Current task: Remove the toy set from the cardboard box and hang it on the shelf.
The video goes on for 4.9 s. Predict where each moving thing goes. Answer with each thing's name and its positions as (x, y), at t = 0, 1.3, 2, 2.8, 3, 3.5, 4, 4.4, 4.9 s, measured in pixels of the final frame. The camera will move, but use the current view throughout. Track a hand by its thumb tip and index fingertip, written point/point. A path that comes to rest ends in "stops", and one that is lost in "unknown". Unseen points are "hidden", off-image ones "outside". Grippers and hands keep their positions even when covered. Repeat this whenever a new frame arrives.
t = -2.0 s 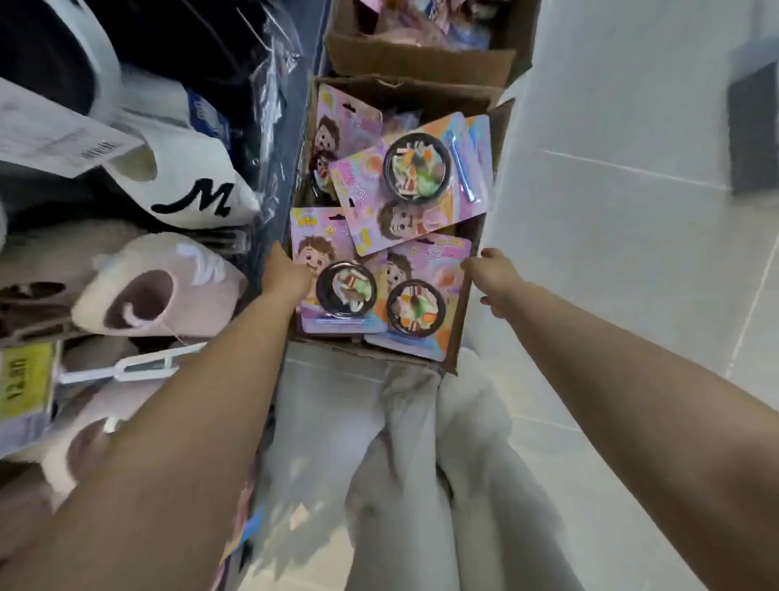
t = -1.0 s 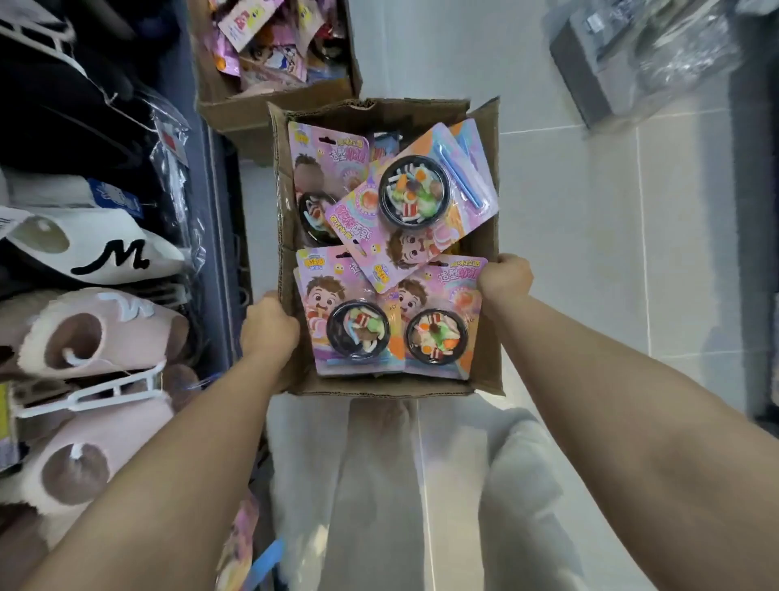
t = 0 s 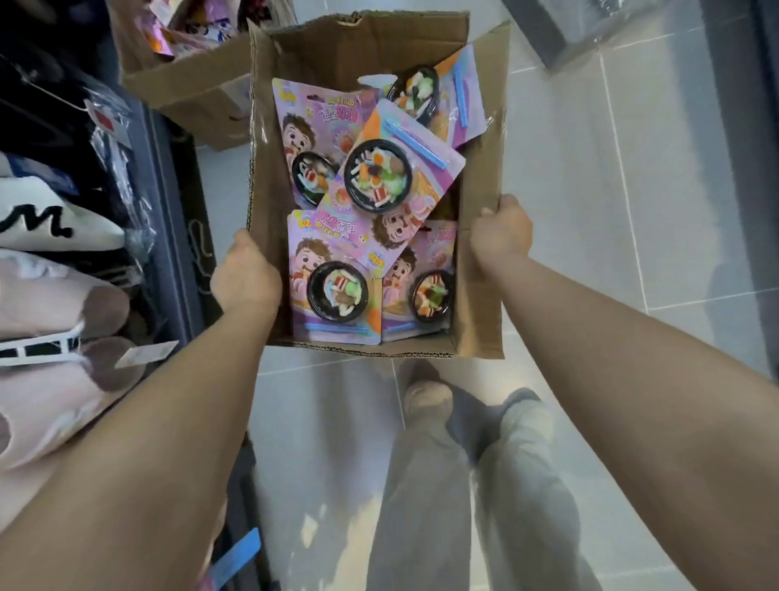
open cardboard box: (377, 189) (389, 188) (411, 204) (599, 243) (684, 265) (753, 278) (753, 265) stops
pink noodle bowl toy pack: (383, 185) (411, 194) (656, 259) (656, 259) (656, 259) (656, 259) (677, 267) (704, 292) outside
pink noodle bowl toy pack: (335, 278) (335, 278) (335, 278) (335, 278) (335, 278) (335, 278) (553, 349) (580, 341) outside
left hand: (251, 263)/(243, 245) (310, 239)/(298, 216) (353, 341)/(350, 339) (511, 352)/(497, 316) (577, 367)/(557, 320) (629, 356)/(587, 307) (644, 308)/(630, 292) (707, 334)/(702, 311) outside
right hand: (489, 212)/(490, 210) (421, 213)/(437, 216) (525, 235)/(535, 214) (717, 318)/(742, 287) outside outside (726, 291)/(694, 238) outside outside

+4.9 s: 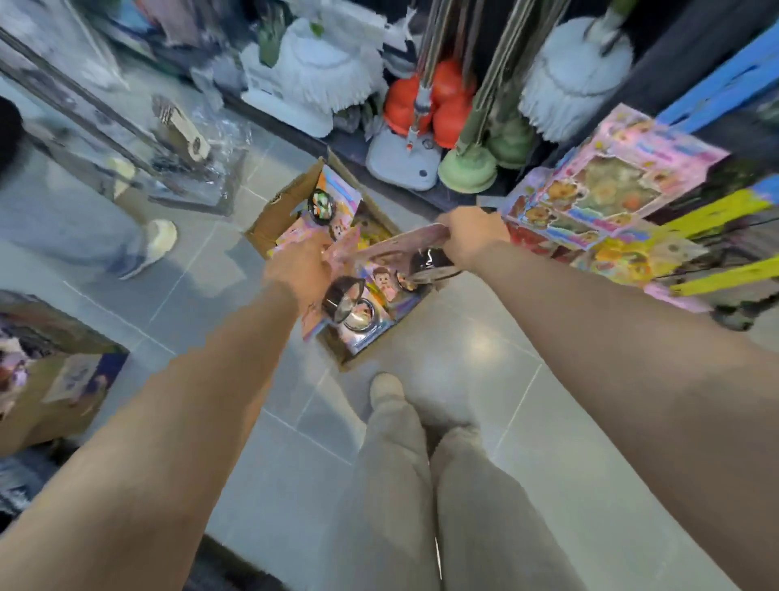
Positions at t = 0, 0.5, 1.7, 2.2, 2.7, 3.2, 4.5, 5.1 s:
pink noodle bowl toy pack: (408, 253) (589, 318) (638, 298) (649, 287) (647, 286) (660, 270) (696, 226) (674, 225)
pink noodle bowl toy pack: (335, 286) (565, 279) (660, 242) (670, 236) (672, 237) (639, 262) stops
left hand: (323, 259)/(328, 243) (609, 273)/(603, 269) (696, 217)/(691, 205) (696, 208)/(690, 207) (698, 210)/(686, 207) (715, 208)/(700, 208) (755, 192)/(769, 165) (676, 227)/(697, 201)
right hand: (444, 234)/(437, 233) (706, 359)/(697, 353) (729, 303)/(729, 314) (741, 289)/(738, 293) (733, 288)/(724, 293) (745, 271)/(734, 280) outside/(768, 227) (745, 226)/(744, 249)

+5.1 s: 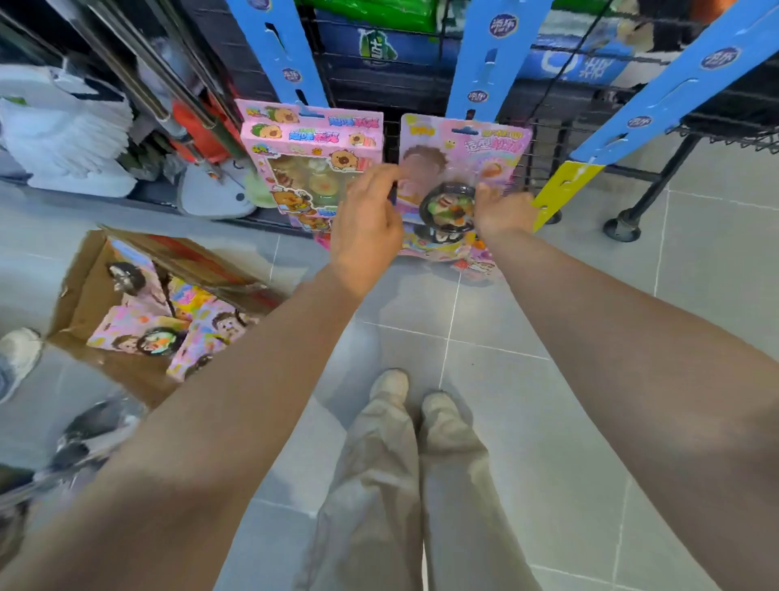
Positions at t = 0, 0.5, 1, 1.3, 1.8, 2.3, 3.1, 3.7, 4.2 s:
pink noodle bowl toy pack: (460, 183) (469, 168) (469, 168) (469, 168) (469, 168) (469, 168) (469, 168) hidden hidden
pink noodle bowl toy pack: (195, 356) (195, 356) (195, 356) (195, 356) (215, 361) (105, 348) (272, 279) (514, 135) (527, 112)
pink noodle bowl toy pack: (225, 325) (225, 325) (225, 325) (225, 325) (247, 315) (147, 314) (379, 296) (576, 219) (554, 183)
right hand: (489, 176)/(515, 195) (206, 291)/(229, 296) (165, 318)/(175, 322) (196, 301)/(193, 310) (218, 298)/(215, 289) (136, 297)/(142, 301) (418, 274)/(408, 269) (651, 182)/(637, 187) (605, 140)/(594, 150)

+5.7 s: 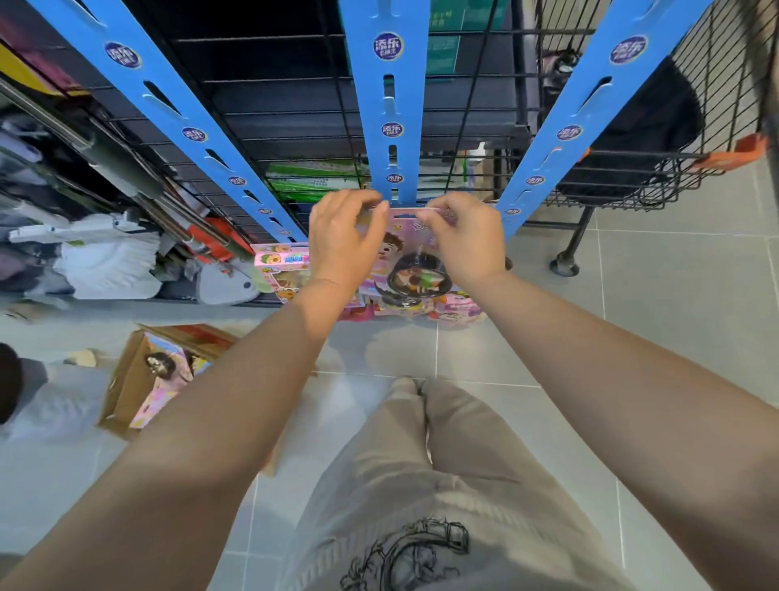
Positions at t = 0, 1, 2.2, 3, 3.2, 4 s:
pink noodle bowl toy pack: (414, 256) (406, 246) (390, 273) stops
pink noodle bowl toy pack: (156, 405) (156, 405) (156, 405) (159, 414) (162, 409) (121, 431)
pink noodle bowl toy pack: (168, 363) (168, 363) (168, 363) (168, 363) (165, 362) (120, 373)
left hand: (381, 202)/(377, 201) (376, 225)/(377, 193) (134, 434)/(131, 431) (159, 425)/(133, 409) (156, 423)/(135, 403) (94, 438)/(85, 441)
right hand: (420, 209)/(425, 212) (422, 183)/(448, 190) (173, 400)/(172, 404) (174, 382)/(193, 371) (179, 363)/(189, 356) (155, 376)/(152, 375)

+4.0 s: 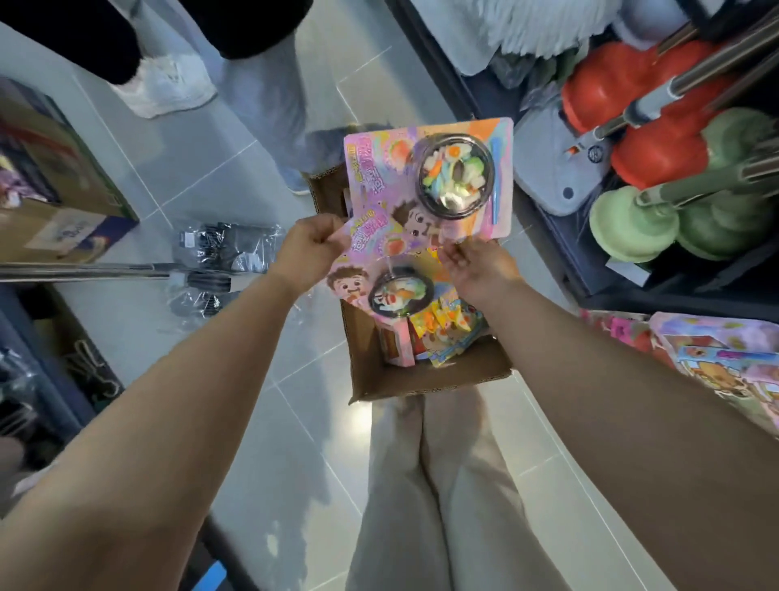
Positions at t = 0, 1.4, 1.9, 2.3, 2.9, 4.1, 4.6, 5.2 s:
pink noodle bowl toy pack: (432, 185) outside hidden hidden hidden hidden hidden hidden
left hand: (344, 240)/(345, 245) outside unknown

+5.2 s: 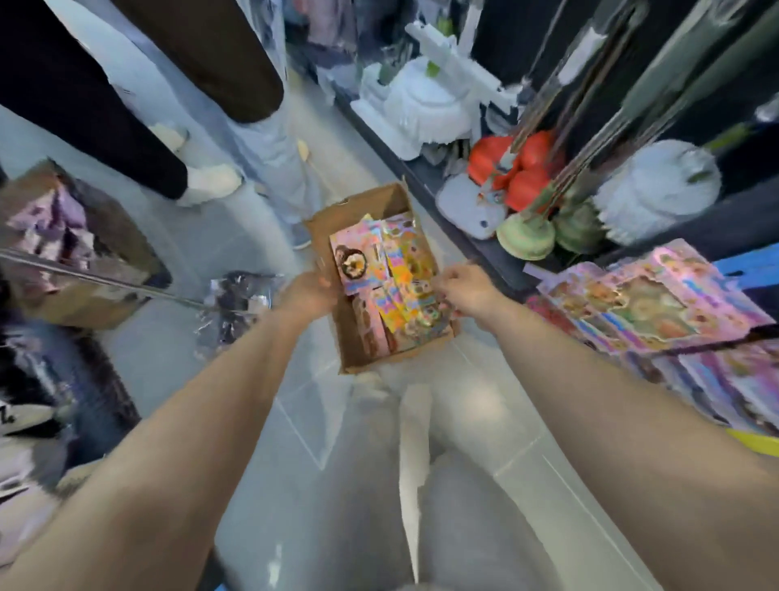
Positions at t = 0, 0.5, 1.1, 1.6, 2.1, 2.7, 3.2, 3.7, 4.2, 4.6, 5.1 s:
pink noodle bowl toy pack: (359, 256) (359, 256) (358, 256) (360, 231) (476, 182) outside hidden hidden hidden hidden hidden
yellow paw plate toy pack: (408, 262) (408, 262) (409, 273) (393, 260) (477, 248) outside outside outside outside hidden hidden
left hand: (332, 294)/(326, 293) (346, 248)/(346, 245) (348, 238)/(345, 231) (343, 227)/(343, 223) (450, 147)/(463, 144) outside unknown
right hand: (436, 286)/(440, 295) (403, 262)/(405, 258) (405, 243)/(406, 240) (402, 248)/(400, 250) (525, 241)/(519, 241) outside unknown

